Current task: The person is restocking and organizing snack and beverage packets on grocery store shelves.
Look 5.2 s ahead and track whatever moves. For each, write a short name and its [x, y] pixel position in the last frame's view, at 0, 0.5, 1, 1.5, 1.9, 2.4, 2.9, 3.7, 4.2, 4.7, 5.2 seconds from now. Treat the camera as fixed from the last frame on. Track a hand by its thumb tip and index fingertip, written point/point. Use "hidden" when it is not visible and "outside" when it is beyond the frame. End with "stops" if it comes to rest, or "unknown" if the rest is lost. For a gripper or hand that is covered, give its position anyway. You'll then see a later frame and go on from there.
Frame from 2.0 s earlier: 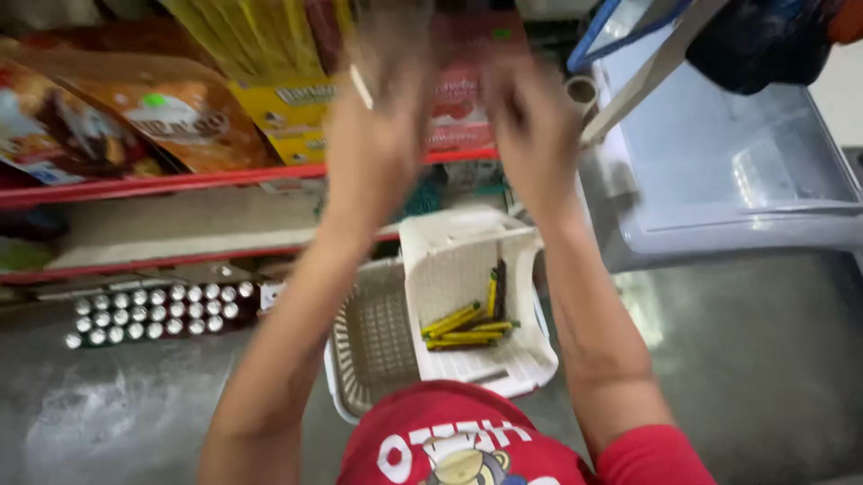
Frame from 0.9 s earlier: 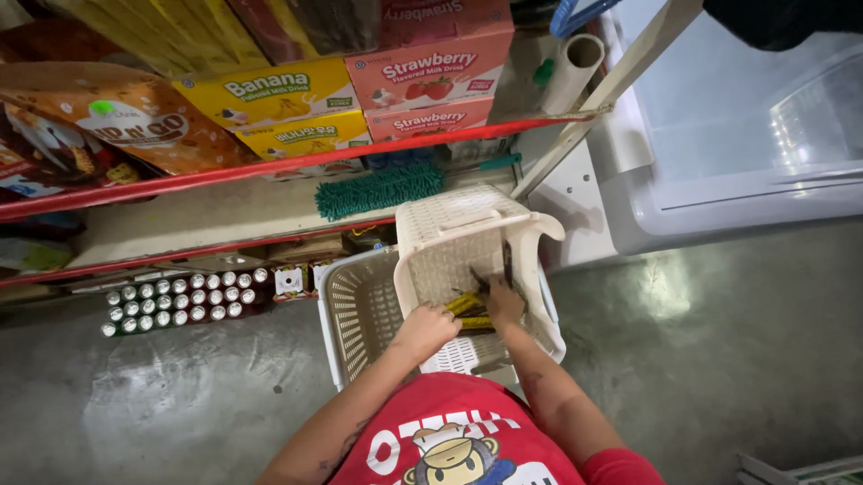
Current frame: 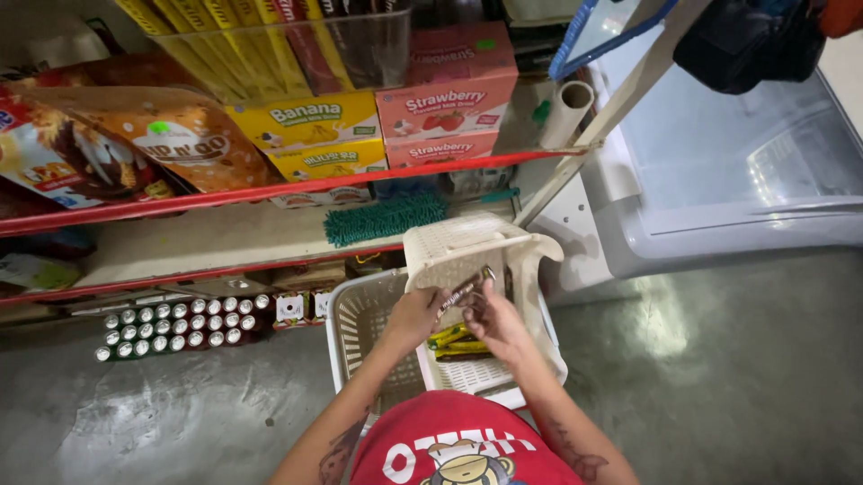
brown coffee stick sachet: [462, 290] [461, 290] [455, 244] [479, 115] outside outside outside outside outside hidden hidden
left hand: [448, 292]/[445, 303] [450, 296]/[445, 280] [414, 260]/[419, 246] [430, 125]/[451, 53] outside outside outside outside outside outside [345, 41]/outside
right hand: [489, 281]/[470, 298] [479, 284]/[467, 301] [495, 239]/[510, 211] [495, 129]/[500, 107] outside outside outside outside outside outside [386, 28]/outside

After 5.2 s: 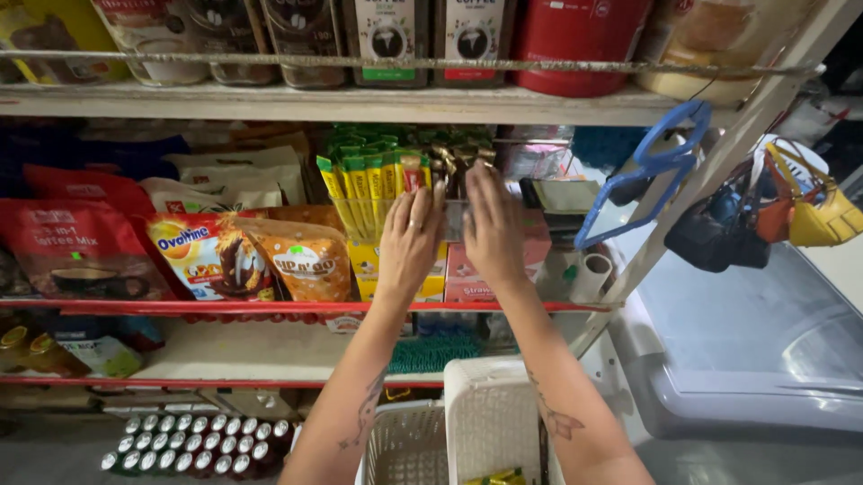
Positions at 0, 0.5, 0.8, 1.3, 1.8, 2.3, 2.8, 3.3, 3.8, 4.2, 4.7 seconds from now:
brown coffee stick sachet: [543, 450] [543, 450] [543, 450] [535, 438] [516, 449] [518, 406] [512, 385] [478, 337] [464, 157] [444, 156] [435, 161]
left hand: [440, 218]/[437, 186] [490, 388]/[501, 365] outside outside outside [494, 426]/[489, 398] [476, 388]/[478, 385] [474, 340]/[474, 326] [407, 169]/[406, 143] [406, 172]/[406, 160] [402, 173]/[405, 155]
right hand: [466, 213]/[472, 173] [531, 392]/[520, 386] [533, 470]/[534, 455] [525, 461]/[539, 454] [520, 465]/[527, 444] [535, 398]/[522, 407] [513, 380]/[509, 374] [478, 348]/[476, 332] [449, 162]/[467, 140] [431, 171]/[454, 154] [438, 191]/[445, 181]

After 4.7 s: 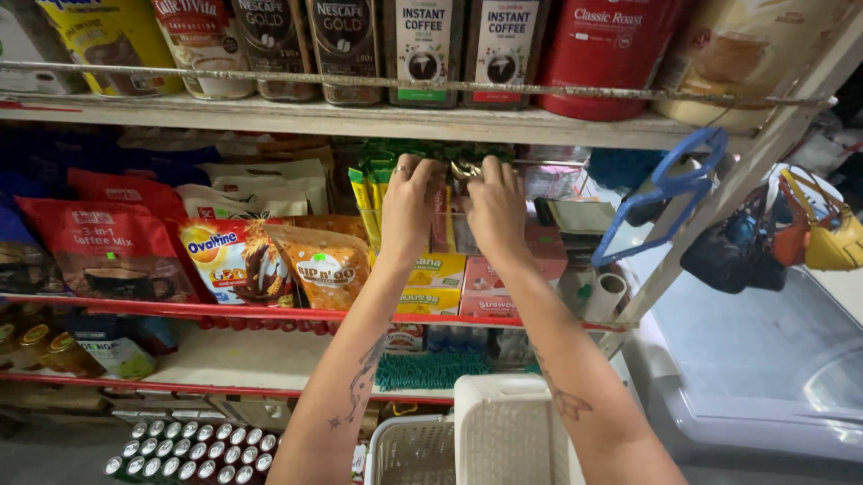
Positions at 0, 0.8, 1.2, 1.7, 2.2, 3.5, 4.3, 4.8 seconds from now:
left hand: [436, 184]/[440, 167] [437, 180]/[442, 172] [453, 190]/[457, 172] [466, 173]/[467, 170] [464, 182]/[460, 169] [465, 185]/[455, 178] [476, 200]/[471, 163] [428, 236]/[416, 206]
right hand: [466, 203]/[474, 194] [465, 199]/[468, 190] [467, 204]/[469, 201] [478, 219]/[475, 208] [465, 212]/[469, 209] [455, 230]/[457, 216] [489, 211]/[507, 195] [492, 217]/[517, 197]

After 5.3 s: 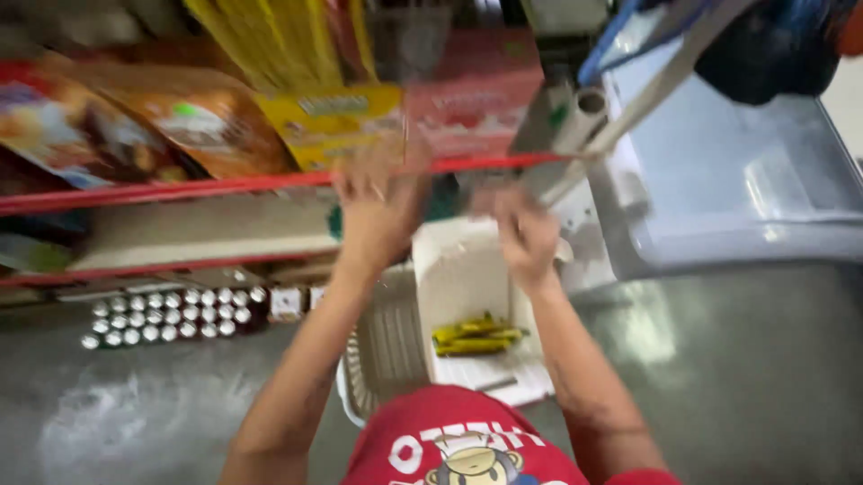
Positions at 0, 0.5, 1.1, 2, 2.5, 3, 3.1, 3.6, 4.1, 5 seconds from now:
yellow coffee stick with green tip: hidden hidden [495, 275] outside outside outside outside outside outside hidden
left hand: [419, 187]/[418, 151] [451, 329]/[454, 326] [469, 302]/[466, 290] outside outside outside outside outside outside outside
right hand: [498, 209]/[490, 203] [506, 331]/[503, 323] [513, 279]/[505, 249] outside outside outside outside outside outside [281, 13]/outside

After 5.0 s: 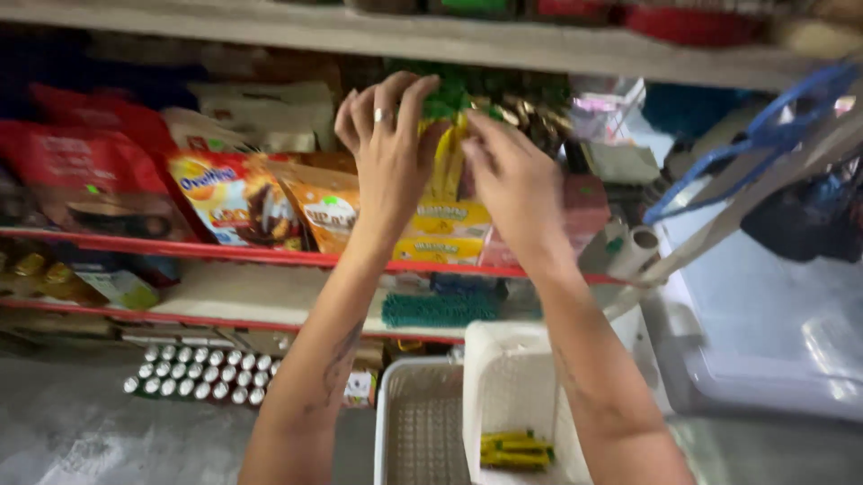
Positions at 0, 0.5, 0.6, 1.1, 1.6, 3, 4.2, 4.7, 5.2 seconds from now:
yellow coffee stick with green tip: hidden hidden hidden hidden [565, 314] [529, 108] [517, 113] [507, 142] [512, 145]
left hand: [444, 123]/[430, 88] [513, 445]/[513, 441] [509, 450]/[506, 446] [509, 448]/[506, 447] [534, 340]/[526, 331] [495, 115]/[498, 109] [491, 109]/[497, 97] stops
right hand: [468, 145]/[473, 115] [553, 439]/[551, 434] [548, 452]/[542, 445] [525, 444]/[519, 429] [560, 323]/[554, 311] [523, 103]/[541, 96] [518, 107]/[531, 91] [528, 122]/[517, 115] [518, 109]/[518, 98]

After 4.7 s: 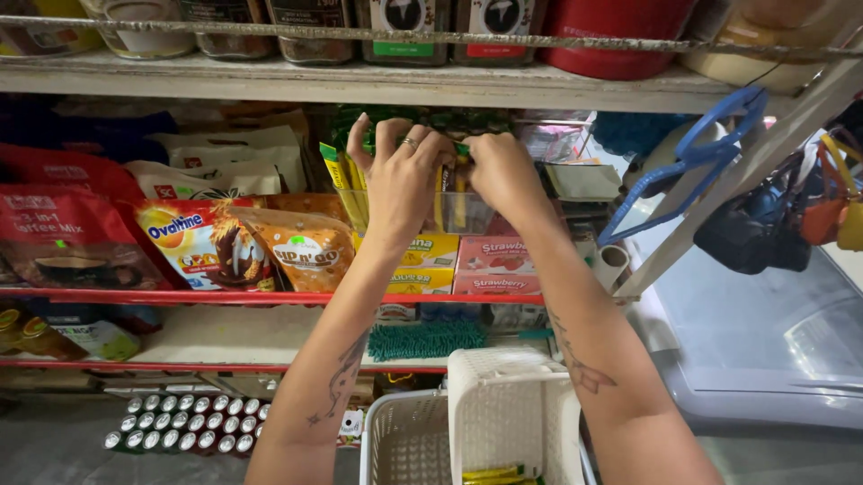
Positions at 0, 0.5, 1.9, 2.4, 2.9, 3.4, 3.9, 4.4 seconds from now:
left hand: [435, 155]/[441, 144] [436, 155]/[440, 147] [449, 169]/[451, 149] [474, 202]/[467, 182] [542, 427]/[548, 419] outside [510, 479]/[504, 474] [512, 391]/[510, 382]
right hand: [478, 162]/[466, 156] [463, 152]/[462, 141] [470, 160]/[466, 158] [533, 338]/[521, 313] outside outside [534, 477]/[528, 471] [507, 394]/[509, 363]

